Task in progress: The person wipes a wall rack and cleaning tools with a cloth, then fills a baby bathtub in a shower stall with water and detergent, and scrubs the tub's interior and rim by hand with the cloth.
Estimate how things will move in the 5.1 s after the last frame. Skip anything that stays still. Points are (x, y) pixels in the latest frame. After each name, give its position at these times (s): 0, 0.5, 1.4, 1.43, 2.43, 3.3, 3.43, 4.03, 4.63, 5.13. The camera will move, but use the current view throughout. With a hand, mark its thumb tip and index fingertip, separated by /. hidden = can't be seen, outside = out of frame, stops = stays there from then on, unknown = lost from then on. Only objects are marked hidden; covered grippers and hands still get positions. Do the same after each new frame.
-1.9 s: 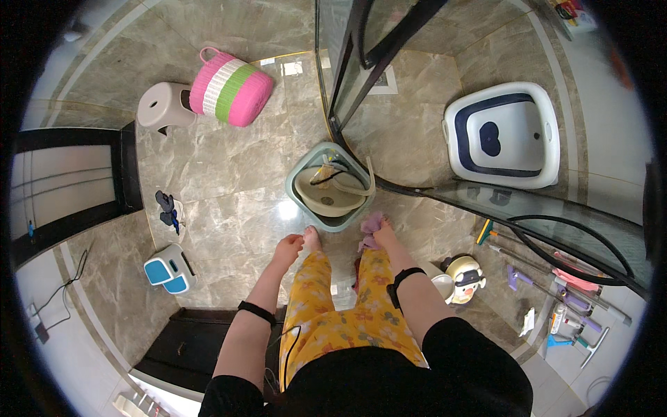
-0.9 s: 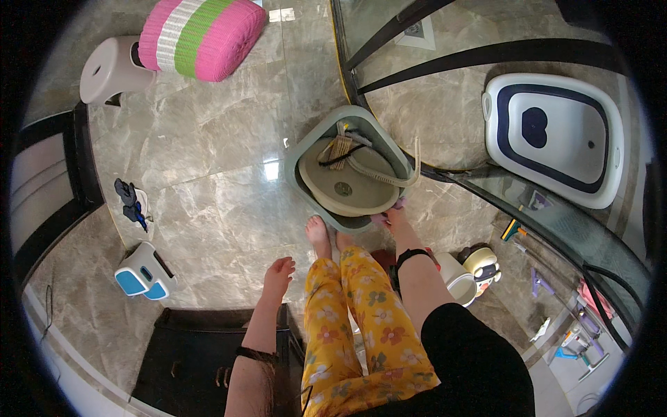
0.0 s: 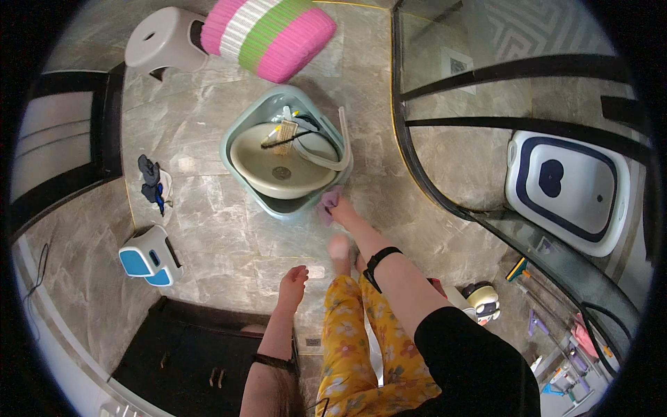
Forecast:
purple cleaning cloth: (329, 203) (270, 210) (241, 205) (239, 203) (256, 185) (260, 186) (262, 186) (253, 190) (221, 193) (207, 129)
green basin with stacked basins and brushes: (286, 152) (255, 142) stops
pink, white and green woven basket: (268, 33) (268, 33) (268, 33) (268, 33) (283, 42) (336, 61) (323, 42) (324, 60) (216, 25) (216, 25)
white and purple detergent pouch: hidden hidden hidden hidden hidden (297, 42) (279, 23) (278, 33) outside (247, 20)
left hand: (309, 267)/(309, 264) (258, 239)/(267, 233) (236, 206)/(236, 196) (235, 205)/(234, 195) (252, 187)/(249, 182) (256, 186)/(253, 178) (258, 186)/(256, 178) (250, 189)/(247, 182) (215, 195)/(216, 183) (240, 160)/(184, 78)
right hand: (324, 207)/(332, 199) (271, 241)/(264, 221) (253, 32)/(245, 29) (249, 29)/(240, 26) (286, 46)/(278, 35) (314, 45)/(314, 36) (299, 20)/(299, 15) (262, 24)/(273, 26) outside outside/(245, 21)

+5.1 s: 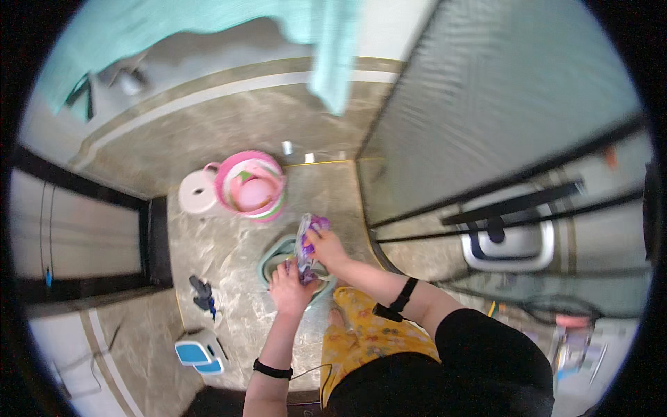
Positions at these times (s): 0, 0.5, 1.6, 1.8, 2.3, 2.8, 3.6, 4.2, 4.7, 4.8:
white and purple detergent pouch: (310, 240) (400, 292) (445, 258) (439, 256) (441, 253) (425, 251) (416, 257) (463, 238) (484, 224) (484, 226)
white and navy baby bathtub: (508, 231) (508, 231) (515, 231) (511, 228) (487, 206) (417, 217) (435, 210) stops
left hand: (316, 283)/(295, 260) (388, 297)/(380, 294) (443, 263)/(430, 265) (439, 259)/(426, 263) (441, 257)/(428, 259) (426, 255)/(412, 258) (416, 261)/(404, 265) (465, 238)/(454, 242) (490, 215)/(476, 223) (491, 218)/(479, 223)
right hand: (308, 231)/(307, 238) (418, 272)/(406, 281) (538, 231)/(550, 228) (530, 230)/(541, 227) (519, 197)/(522, 203) (433, 258)/(429, 260) (448, 244)/(446, 248) (524, 132)/(520, 127) (546, 151)/(541, 146) (545, 163)/(540, 158)

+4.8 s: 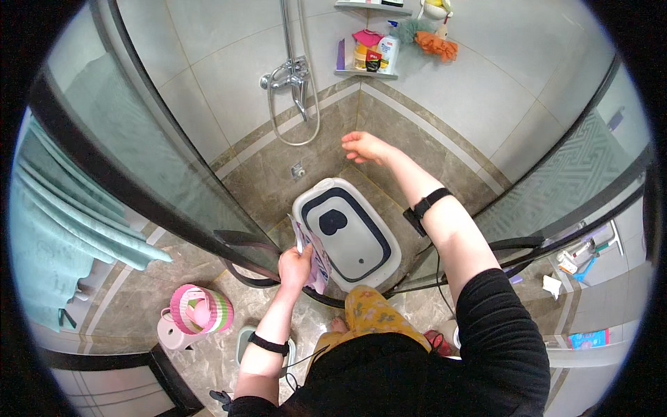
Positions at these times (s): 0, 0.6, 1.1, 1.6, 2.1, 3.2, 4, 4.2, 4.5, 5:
purple cleaning cloth: hidden (328, 265) hidden hidden hidden hidden hidden hidden (327, 320) (323, 308)
white and purple detergent pouch: (312, 256) (319, 244) (311, 211) (302, 218) (304, 217) (322, 210) (317, 270) (317, 291) (339, 296) (358, 286)
left hand: (310, 247)/(307, 258) (319, 233)/(315, 245) (306, 211)/(306, 225) (302, 217)/(302, 232) (302, 219)/(300, 234) (316, 214)/(314, 226) (314, 264)/(315, 278) (318, 277)/(314, 285) (335, 292)/(335, 295) (345, 282)/(343, 284)
right hand: (341, 146)/(342, 142) (335, 132)/(336, 130) (302, 73)/(296, 65) (299, 73)/(293, 64) (298, 72)/(292, 63) (292, 65)/(292, 71) (335, 167)/(334, 167) (344, 213)/(342, 212) (343, 273)/(342, 255) (365, 259)/(361, 259)

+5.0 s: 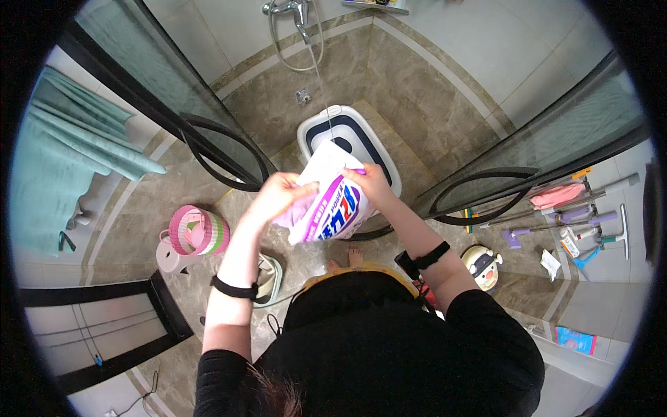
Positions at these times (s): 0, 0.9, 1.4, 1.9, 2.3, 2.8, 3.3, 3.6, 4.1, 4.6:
purple cleaning cloth: (291, 214) (307, 188) (319, 190) (318, 185) (330, 159) (324, 130) (324, 121) (337, 105) (328, 94) (331, 117)
white and purple detergent pouch: (332, 198) (365, 176) (377, 184) (373, 182) (381, 164) (386, 132) (382, 128) (388, 124) (396, 106) (401, 106)
left hand: (315, 188)/(315, 192) (307, 152)/(313, 161) (329, 167)/(331, 169) (329, 166)/(336, 164) (339, 124)/(333, 135) (332, 103)/(332, 104) (334, 97)/(334, 100) (342, 82)/(340, 78) (346, 73)/(346, 79) (342, 96)/(338, 102)
right hand: (344, 172)/(342, 174) (392, 161)/(386, 164) (401, 173)/(398, 176) (398, 177)/(396, 179) (407, 157)/(403, 158) (418, 123)/(414, 123) (413, 121)/(409, 122) (418, 114)/(413, 114) (426, 99)/(422, 101) (434, 97)/(429, 99)

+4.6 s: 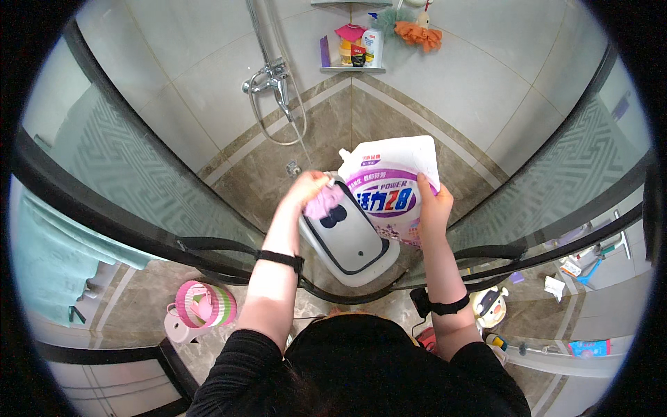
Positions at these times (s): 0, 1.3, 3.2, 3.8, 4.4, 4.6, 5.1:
purple cleaning cloth: (323, 201) (384, 223) (257, 320) (217, 353) (197, 376) (200, 381) (196, 392)
white and purple detergent pouch: (390, 190) (408, 166) (323, 229) (289, 246) (257, 273) (250, 277) (246, 289)
left hand: (332, 179)/(328, 183) (384, 193)/(391, 197) (238, 299)/(231, 282) (192, 329)/(203, 317) (179, 357)/(180, 350) (182, 363)/(185, 358) (186, 378)/(185, 372)
right hand: (421, 176)/(417, 177) (418, 154)/(427, 156) (332, 231)/(327, 225) (254, 273)/(255, 266) (196, 318)/(200, 310) (189, 325)/(191, 318) (186, 335)/(191, 330)

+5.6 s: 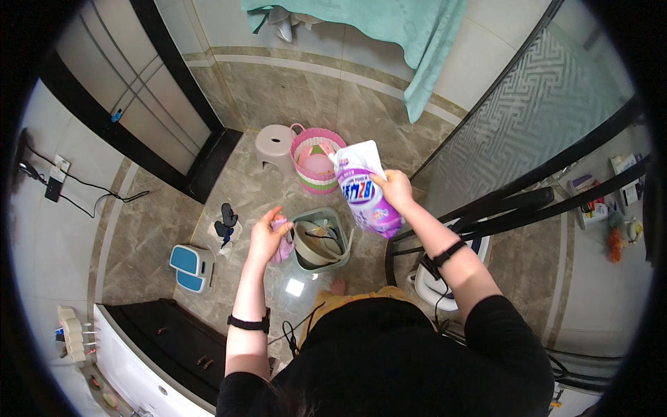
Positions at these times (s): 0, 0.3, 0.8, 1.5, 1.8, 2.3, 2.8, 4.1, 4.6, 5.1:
purple cleaning cloth: (281, 242) (288, 259) (359, 242) (480, 256) (483, 256) (481, 256) (440, 284) (455, 317) (454, 314) (438, 307)
white and purple detergent pouch: (364, 188) (350, 137) (335, 149) (335, 149) (335, 149) (335, 149) (335, 149) hidden hidden hidden
chrome faucet lever: (560, 165) (560, 165) (560, 165) (570, 173) (570, 172) (576, 188) hidden hidden hidden hidden
left hand: (292, 226)/(280, 207) (295, 240)/(288, 228) (382, 228)/(380, 215) (488, 253)/(495, 225) (485, 250)/(492, 226) (482, 244)/(486, 230) (449, 271)/(451, 268) (407, 248)/(407, 241) (404, 247)/(401, 241) (402, 273)/(401, 273)
right hand: (372, 175)/(377, 179) (359, 131)/(362, 129) (395, 269)/(396, 268) (545, 181)/(549, 181) (540, 168)/(546, 168) (484, 228)/(482, 225) (440, 290)/(435, 282) (454, 328)/(454, 324) (453, 325)/(453, 322) (445, 314)/(443, 314)

